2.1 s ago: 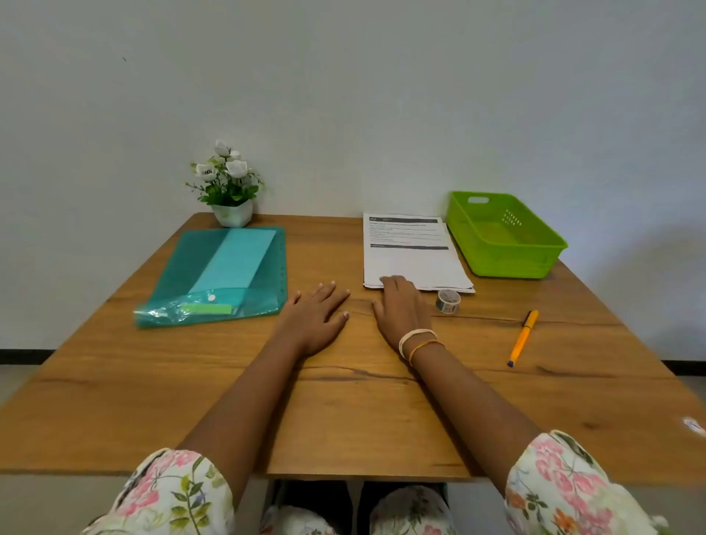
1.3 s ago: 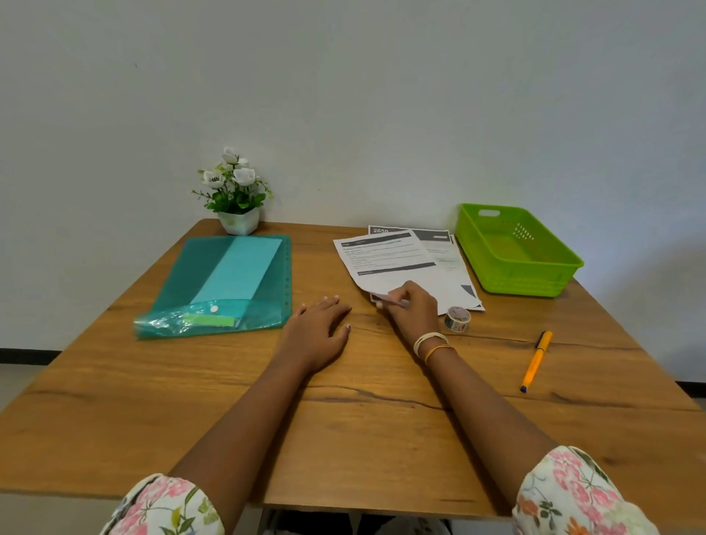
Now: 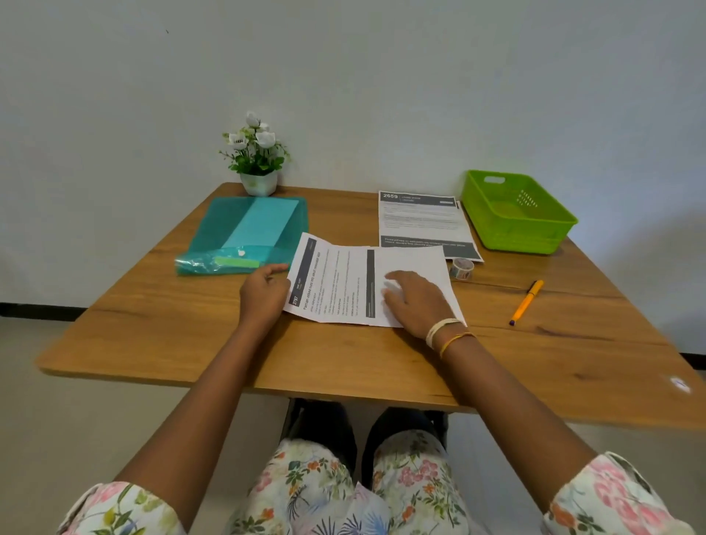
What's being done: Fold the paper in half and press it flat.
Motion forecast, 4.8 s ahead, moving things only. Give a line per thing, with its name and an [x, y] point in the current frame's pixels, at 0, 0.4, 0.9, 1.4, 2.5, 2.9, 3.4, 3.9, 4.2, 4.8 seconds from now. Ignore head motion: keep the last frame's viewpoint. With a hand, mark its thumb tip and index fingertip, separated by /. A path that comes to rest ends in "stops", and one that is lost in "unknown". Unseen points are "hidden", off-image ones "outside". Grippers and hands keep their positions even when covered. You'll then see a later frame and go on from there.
printed white paper sheet: [373, 285] [371, 293] [372, 293] [383, 293] [397, 289] [402, 290] [388, 288] [393, 289] [394, 288] [385, 281]
left hand: [281, 281]/[287, 266] [287, 276]/[288, 263] [289, 278]/[287, 263] [291, 266]/[296, 254] [334, 288]/[326, 275] [336, 282]/[331, 275] [319, 261]/[328, 261] [365, 304]/[372, 295] [369, 299]/[358, 278] [349, 286]/[343, 266]
right hand: [386, 289]/[386, 278] [372, 311]/[375, 288] [339, 305]/[350, 280] [352, 304]/[363, 280] [340, 320]/[342, 318] [350, 309]/[347, 302] [350, 298]/[346, 301] [384, 299]/[394, 281] [389, 300]/[396, 278] [377, 300]/[374, 286]

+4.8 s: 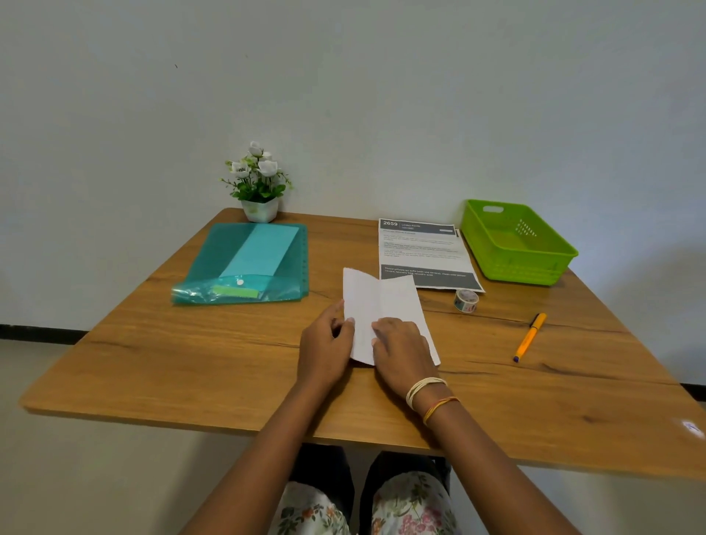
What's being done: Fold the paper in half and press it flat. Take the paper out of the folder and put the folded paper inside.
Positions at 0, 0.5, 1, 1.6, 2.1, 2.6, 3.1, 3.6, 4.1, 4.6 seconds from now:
printed white paper sheet: [385, 313] [387, 316] [392, 327] [398, 312] [397, 312] [416, 312] [399, 310] [396, 303] stops
teal plastic folder: [248, 263] [248, 263] [248, 263] [248, 263] [248, 263] [248, 263] [248, 263] [247, 261] [300, 260] [301, 260]
white envelope with yellow flap strip: [258, 257] [258, 257] [258, 257] [258, 257] [258, 257] [258, 257] [258, 257] [258, 257] [307, 255] [311, 256]
left hand: [348, 318]/[343, 296] [382, 334]/[385, 313] [380, 339]/[382, 313] [381, 322]/[383, 299] [369, 318]/[364, 292] [381, 318]/[382, 294] [348, 324]/[347, 297] [267, 303]/[253, 281] [276, 300]/[268, 273] [279, 291]/[266, 273]
right hand: [376, 333]/[373, 317] [389, 311]/[382, 316] [423, 323]/[411, 306] [388, 321]/[390, 298] [419, 323]/[429, 301] [403, 325]/[407, 304] [375, 318]/[382, 298] [284, 286]/[293, 263] [340, 295]/[342, 277] [311, 289]/[306, 276]

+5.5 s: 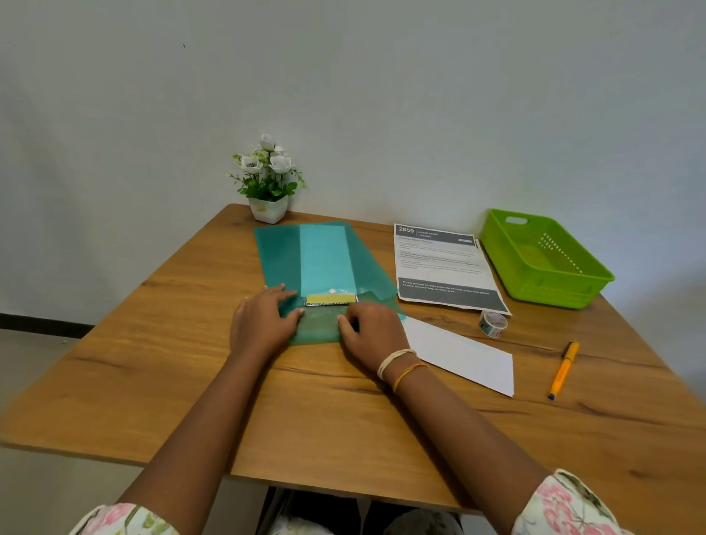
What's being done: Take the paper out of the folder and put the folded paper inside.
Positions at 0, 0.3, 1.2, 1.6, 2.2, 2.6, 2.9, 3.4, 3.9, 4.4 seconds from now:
teal plastic folder: [322, 278] [320, 278] [322, 269] [320, 269] [320, 269] [317, 269] [309, 263] [313, 259] [302, 265] [285, 267]
white envelope with yellow flap strip: [328, 261] [326, 261] [326, 269] [326, 270] [323, 265] [320, 264] [309, 268] [368, 250] [383, 239] [402, 251]
left hand: [303, 308]/[292, 289] [290, 297]/[290, 294] [295, 310]/[304, 295] [288, 313]/[311, 308] [285, 309]/[304, 289] [294, 300]/[300, 285] [300, 294]/[301, 297] [295, 306]/[294, 303] [285, 297]/[263, 302] [316, 310]/[314, 287]
right hand: [340, 315]/[349, 326] [326, 303]/[325, 281] [346, 308]/[337, 303] [341, 315]/[339, 317] [309, 303]/[327, 301] [323, 294]/[328, 297] [333, 281]/[330, 286] [402, 202]/[403, 203] [466, 198]/[467, 195] [470, 236]/[470, 234]

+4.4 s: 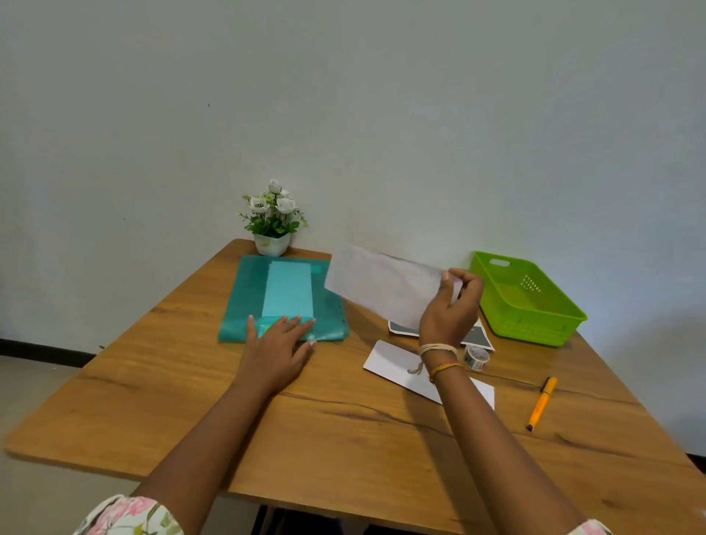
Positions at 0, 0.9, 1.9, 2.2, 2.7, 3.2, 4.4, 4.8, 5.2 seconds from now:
printed white paper sheet: [425, 375] [431, 383] [448, 391] [448, 391] [448, 391] [448, 391] [432, 397] [423, 375] [396, 382]
teal plastic folder: [286, 298] [249, 300] stops
white envelope with yellow flap strip: [392, 287] [347, 329] [347, 318] [361, 314] [345, 330] [345, 326] [339, 321] [337, 317] [333, 316]
left hand: [312, 340]/[311, 318] [336, 362]/[340, 341] [353, 348]/[351, 344] [319, 330]/[317, 324] [336, 321]/[358, 325] [337, 325]/[355, 327] [342, 304]/[361, 316] [331, 301]/[355, 310] [328, 303]/[353, 313]
right hand: [451, 275]/[451, 274] [389, 359]/[398, 334] [363, 360]/[359, 343] [372, 350]/[370, 342] [359, 360]/[359, 357] [346, 363]/[349, 348] [406, 374]/[433, 366] [406, 348]/[409, 351] [380, 380]/[382, 384]

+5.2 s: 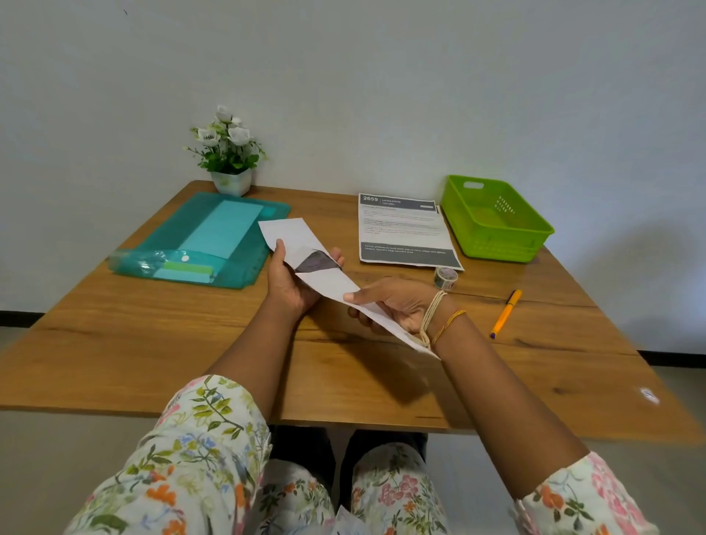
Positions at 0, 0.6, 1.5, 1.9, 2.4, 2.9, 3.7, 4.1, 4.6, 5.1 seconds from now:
printed white paper sheet: [359, 302] [338, 300] [321, 282] [322, 275] hidden hidden hidden hidden hidden hidden
white envelope with yellow flap strip: [299, 248] [303, 248] [302, 248] [303, 250] [316, 251] [332, 265] [327, 263] [331, 261] [332, 261] [343, 235]
left hand: [290, 235]/[320, 245] [294, 233]/[330, 248] [292, 235]/[324, 244] [292, 235]/[324, 244] [330, 265]/[335, 257] [334, 272]/[297, 258] [372, 303]/[374, 293] [369, 300]/[372, 287] [369, 302]/[370, 287] [332, 264]/[337, 250]
right hand: [345, 303]/[347, 307] [317, 295]/[318, 288] [325, 280]/[330, 286] [326, 286]/[326, 280] [352, 286]/[356, 271] [388, 287]/[393, 282] [379, 293]/[375, 287] [380, 305]/[372, 292] [385, 290]/[388, 289] [360, 245]/[360, 255]

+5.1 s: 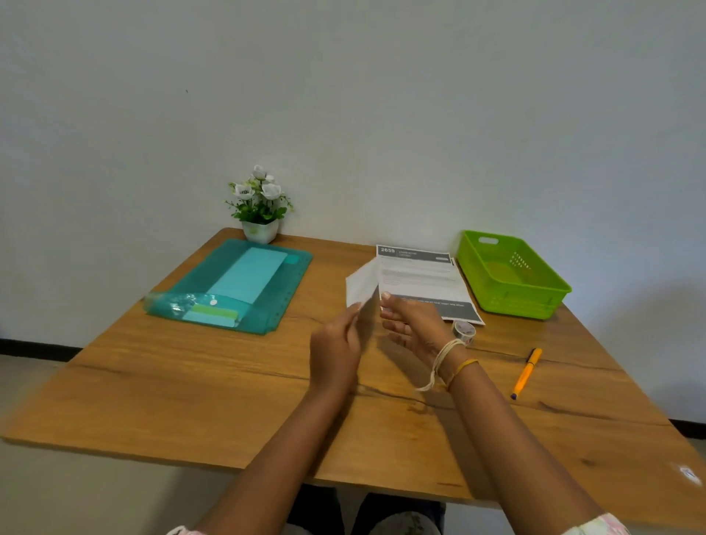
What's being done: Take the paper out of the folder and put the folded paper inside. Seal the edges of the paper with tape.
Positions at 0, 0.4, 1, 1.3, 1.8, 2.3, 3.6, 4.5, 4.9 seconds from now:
white envelope with yellow flap strip: [364, 287] [366, 306] [370, 347] [368, 347] stops
small patterned tape roll: [463, 332] [463, 332] [463, 332] [464, 331] [404, 323] [407, 334] [375, 302] stops
small piece of patterned tape: hidden hidden hidden hidden hidden hidden [422, 326] [431, 336] [423, 336]
left hand: [352, 315]/[357, 301] [303, 302]/[308, 300] [315, 329]/[301, 325] [369, 327]/[360, 319] [406, 330]/[405, 322] [404, 339]/[407, 330] [413, 314]/[411, 327] [413, 327]/[419, 323] [418, 336]/[415, 325]
right hand: [379, 297]/[379, 306] [414, 303]/[440, 294] [426, 346]/[435, 341] [457, 330]/[466, 324] [410, 337]/[406, 331] [413, 332]/[412, 322] [433, 336]/[430, 327] [442, 331]/[435, 325] [430, 330]/[427, 321]

